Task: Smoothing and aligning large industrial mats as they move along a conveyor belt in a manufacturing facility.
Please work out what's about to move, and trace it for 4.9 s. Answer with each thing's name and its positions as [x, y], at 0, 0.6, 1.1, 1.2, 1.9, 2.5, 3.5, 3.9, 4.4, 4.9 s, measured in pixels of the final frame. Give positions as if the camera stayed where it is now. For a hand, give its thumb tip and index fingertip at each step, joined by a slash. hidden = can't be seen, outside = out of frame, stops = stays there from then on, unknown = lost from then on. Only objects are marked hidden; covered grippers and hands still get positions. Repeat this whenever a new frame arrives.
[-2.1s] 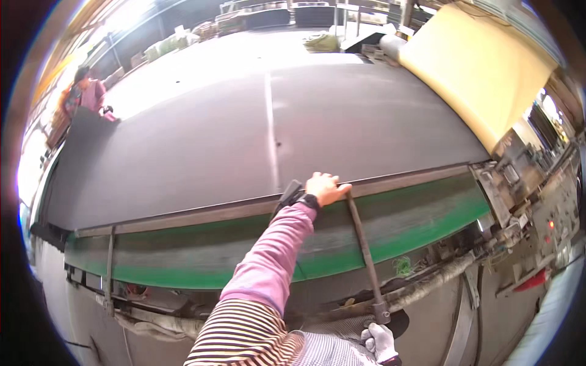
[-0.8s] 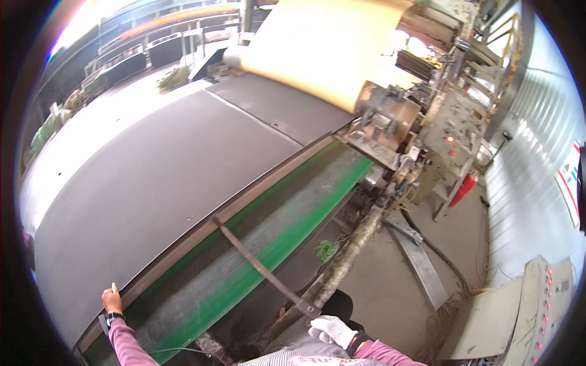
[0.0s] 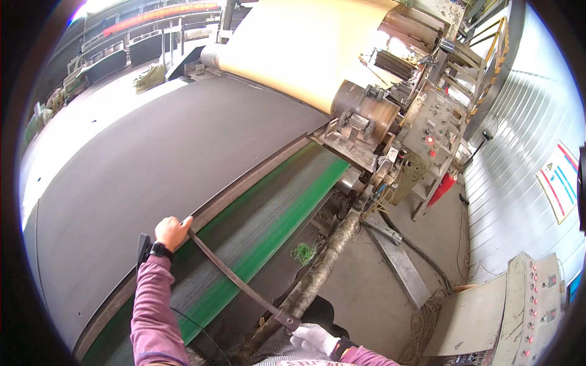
large dark gray mat: [160, 160] [165, 161] [145, 177] [131, 190] [191, 152] [273, 98] [273, 98] [273, 98] hidden hidden
large dark gray mat: hidden hidden hidden hidden hidden [89, 228] [140, 184] [151, 170] [152, 168] [159, 163]
left hand: [189, 218]/[174, 228] [110, 275]/[111, 285] [140, 256]/[137, 250] [124, 270]/[122, 269] [169, 233]/[160, 240] [109, 288]/[94, 288] [128, 267]/[124, 278] [180, 221]/[167, 233] [116, 282]/[114, 270] [156, 246]/[152, 240]

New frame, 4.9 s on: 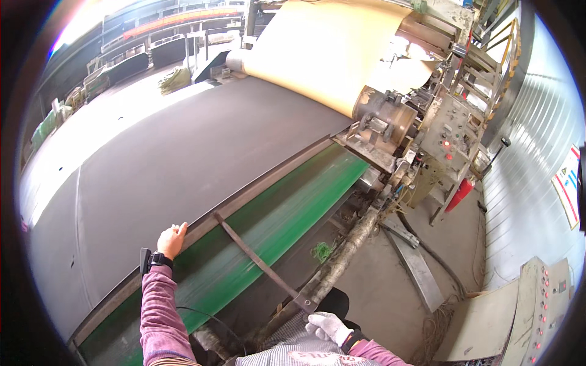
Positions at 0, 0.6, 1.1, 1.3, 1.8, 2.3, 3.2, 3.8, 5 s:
large dark gray mat: [192, 156] [224, 147] [236, 138] [236, 134] [236, 134] [236, 134] hidden hidden hidden
large dark gray mat: [53, 247] [53, 247] [53, 247] [53, 247] [128, 203] [163, 184] [187, 159] [180, 165] [234, 141]
left hand: [182, 233]/[178, 229] [171, 239]/[167, 246] [210, 215]/[209, 210] [175, 233]/[169, 228] [127, 267]/[122, 277] [112, 278]/[110, 280] [215, 202]/[205, 211] [151, 256]/[143, 260] [225, 211]/[218, 212]

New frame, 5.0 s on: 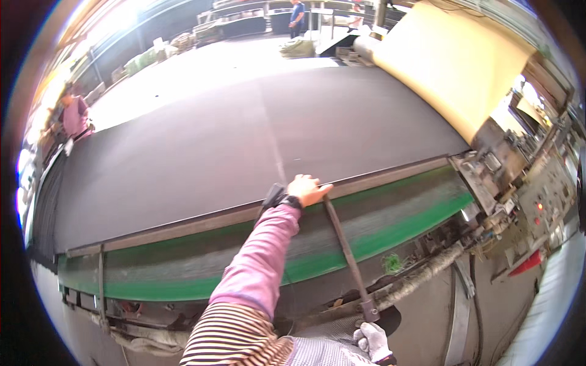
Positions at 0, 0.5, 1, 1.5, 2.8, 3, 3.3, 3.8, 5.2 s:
large dark gray mat: [357, 124] [373, 116] [373, 116] [373, 116] hidden hidden hidden hidden hidden
large dark gray mat: [165, 160] [213, 144] [248, 137] [291, 130] [277, 133] [306, 128] [332, 128] [343, 122] [419, 111]
large dark gray mat: hidden hidden hidden hidden [147, 164] [147, 164] [147, 164] [147, 164] [269, 138]
left hand: [324, 188]/[315, 186] [198, 208]/[185, 206] [229, 195]/[222, 196] [235, 197]/[223, 205] [257, 192]/[252, 195] [223, 201]/[226, 193] [221, 208]/[224, 200] [321, 188]/[307, 186] [198, 207]/[192, 216]

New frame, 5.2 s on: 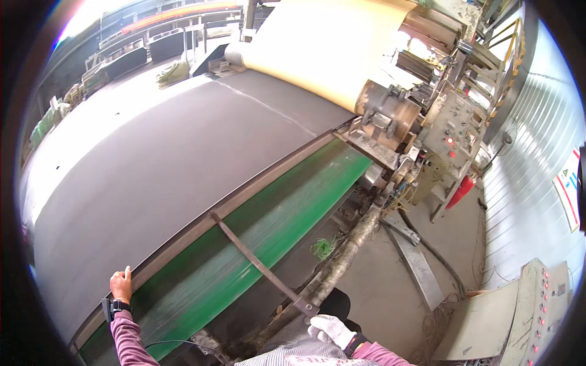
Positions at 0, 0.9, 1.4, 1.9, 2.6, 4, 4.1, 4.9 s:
large dark gray mat: [156, 178] [187, 148] [209, 138] [194, 147] [238, 132] [325, 96] [325, 96] hidden
large dark gray mat: hidden hidden hidden hidden hidden [213, 132] [214, 130] [257, 101]
left hand: [126, 267]/[125, 278] [193, 217]/[196, 209] [149, 249]/[151, 238] [124, 264]/[122, 253] [211, 205]/[206, 201] [166, 245]/[158, 252] [174, 238]/[166, 248] [250, 194]/[245, 188]
right hand: [314, 320]/[310, 324] [314, 319]/[310, 321] [307, 315]/[306, 322] [306, 320]/[304, 326] [320, 322]/[317, 327] [374, 309]/[376, 315] [376, 309]/[378, 314] [384, 269]/[383, 274]

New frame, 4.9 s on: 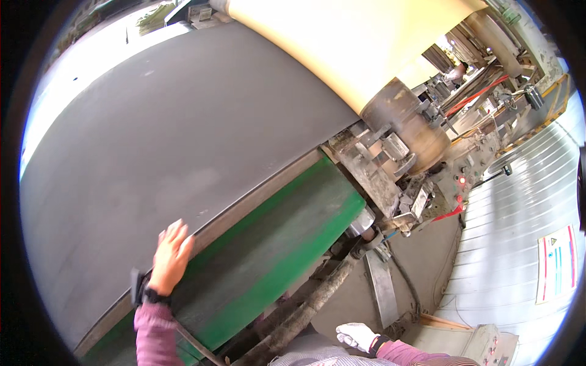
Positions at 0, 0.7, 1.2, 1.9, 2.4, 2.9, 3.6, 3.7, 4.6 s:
large dark gray mat: [169, 142] [215, 97] [214, 110] [187, 126] [187, 126] [187, 126] hidden hidden hidden
large dark gray mat: hidden hidden hidden [40, 253] [73, 200] [124, 165] [216, 99] [220, 98] [141, 143]
left hand: [189, 245]/[183, 233] [168, 241]/[171, 226] [160, 255]/[158, 246] [148, 256]/[140, 244] [129, 281]/[123, 274] [100, 297]/[100, 299] [194, 239]/[181, 237] [210, 225]/[196, 220] [136, 274]/[133, 266]
right hand: [341, 329]/[339, 332] [332, 313]/[335, 315] [333, 311]/[339, 310] [356, 306]/[358, 303] [347, 311]/[346, 310] [344, 313]/[344, 314] [339, 318]/[338, 318] [338, 316]/[337, 316] [319, 345]/[319, 347]

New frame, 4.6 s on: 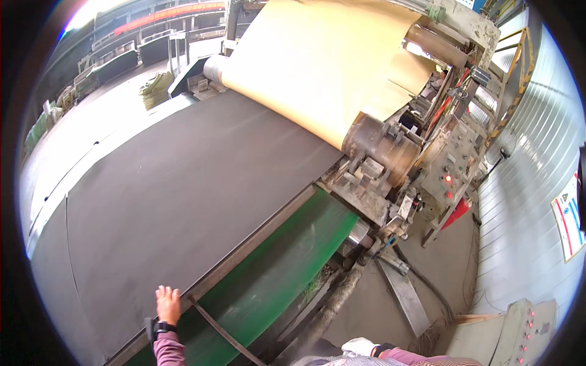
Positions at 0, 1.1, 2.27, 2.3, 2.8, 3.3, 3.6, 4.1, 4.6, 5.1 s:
large dark gray mat: [188, 192] [205, 197] [261, 174] [261, 174] hidden hidden hidden hidden hidden hidden
large dark gray mat: [55, 279] [55, 279] [141, 248] [144, 246] [179, 222] [182, 263] [252, 172] stops
large dark gray mat: hidden hidden hidden hidden hidden hidden [89, 313] [110, 250] [128, 222] [141, 215]
left hand: [177, 298]/[175, 292] [201, 271]/[195, 266] [121, 317]/[121, 318] [123, 315]/[122, 317] [167, 289]/[167, 282] [145, 318]/[145, 308] [162, 294]/[163, 281] [101, 344]/[93, 340] [108, 326]/[100, 319] [126, 325]/[123, 319]
right hand: [344, 348]/[345, 352] outside outside outside outside outside outside outside outside outside

